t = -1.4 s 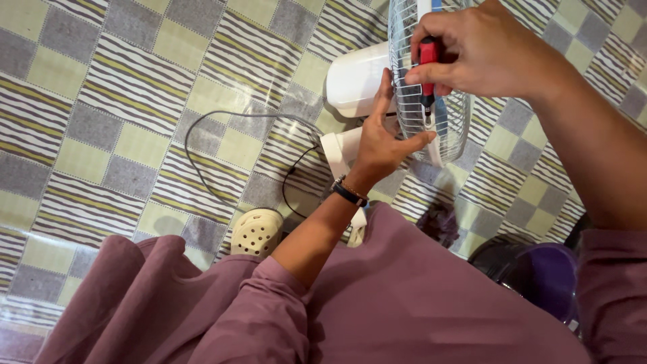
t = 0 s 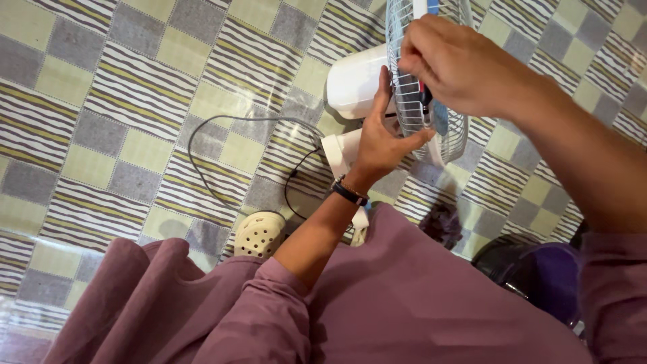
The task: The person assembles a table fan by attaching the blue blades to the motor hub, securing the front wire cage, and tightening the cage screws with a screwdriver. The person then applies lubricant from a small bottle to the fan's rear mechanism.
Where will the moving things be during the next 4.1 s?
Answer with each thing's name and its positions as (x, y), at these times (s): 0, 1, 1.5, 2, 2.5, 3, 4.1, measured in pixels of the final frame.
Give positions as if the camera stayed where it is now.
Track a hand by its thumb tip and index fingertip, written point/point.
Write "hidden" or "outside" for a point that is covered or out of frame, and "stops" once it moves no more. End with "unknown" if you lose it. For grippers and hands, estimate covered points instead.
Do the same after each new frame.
red and black screwdriver: (425, 91) (427, 67) (421, 70) (417, 71) (421, 68) (416, 70) (501, 144)
left hand: (431, 131)/(382, 69) (424, 126)/(378, 66) (426, 129)/(381, 69) (430, 132)/(379, 70) (429, 133)/(373, 70) (430, 135)/(375, 71) (508, 109)/(506, 90)
right hand: (405, 59)/(413, 49) (419, 52)/(429, 33) (416, 57)/(407, 37) (409, 60)/(396, 46) (402, 67)/(419, 50) (384, 67)/(423, 59) (528, 140)/(523, 133)

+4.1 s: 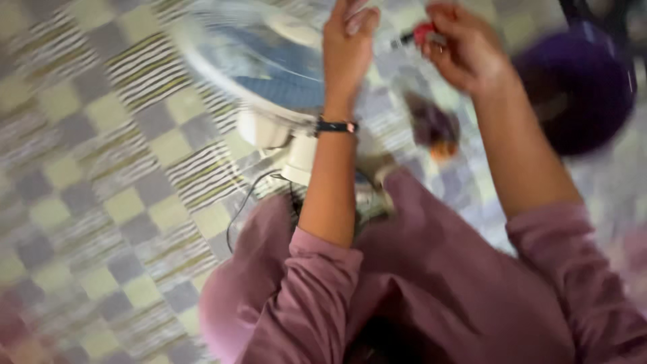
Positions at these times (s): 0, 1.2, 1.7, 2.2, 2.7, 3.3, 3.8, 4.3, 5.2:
red and black screwdriver: (418, 35) (510, 140) (487, 129) (486, 126) (485, 126) (461, 129) (477, 138) (462, 127) hidden
orange screwdriver bit holder: (443, 151) (443, 151) (445, 121) (452, 116) (450, 114) (455, 112) (458, 123) stops
left hand: (373, 4)/outside (471, 87)/(477, 88) (444, 126)/(451, 117) (447, 125)/(457, 117) (443, 125)/(451, 120) (443, 124)/(450, 122) (442, 133)/(466, 115) (441, 138)/(462, 112) (438, 141)/(452, 120)
right hand: (438, 14)/(431, 10) (504, 138)/(510, 132) (490, 132)/(493, 127) (490, 129)/(496, 123) (488, 129)/(493, 123) (456, 128)/(460, 124) (477, 123)/(468, 131) (463, 130)/(473, 122) (473, 133)/(482, 119)

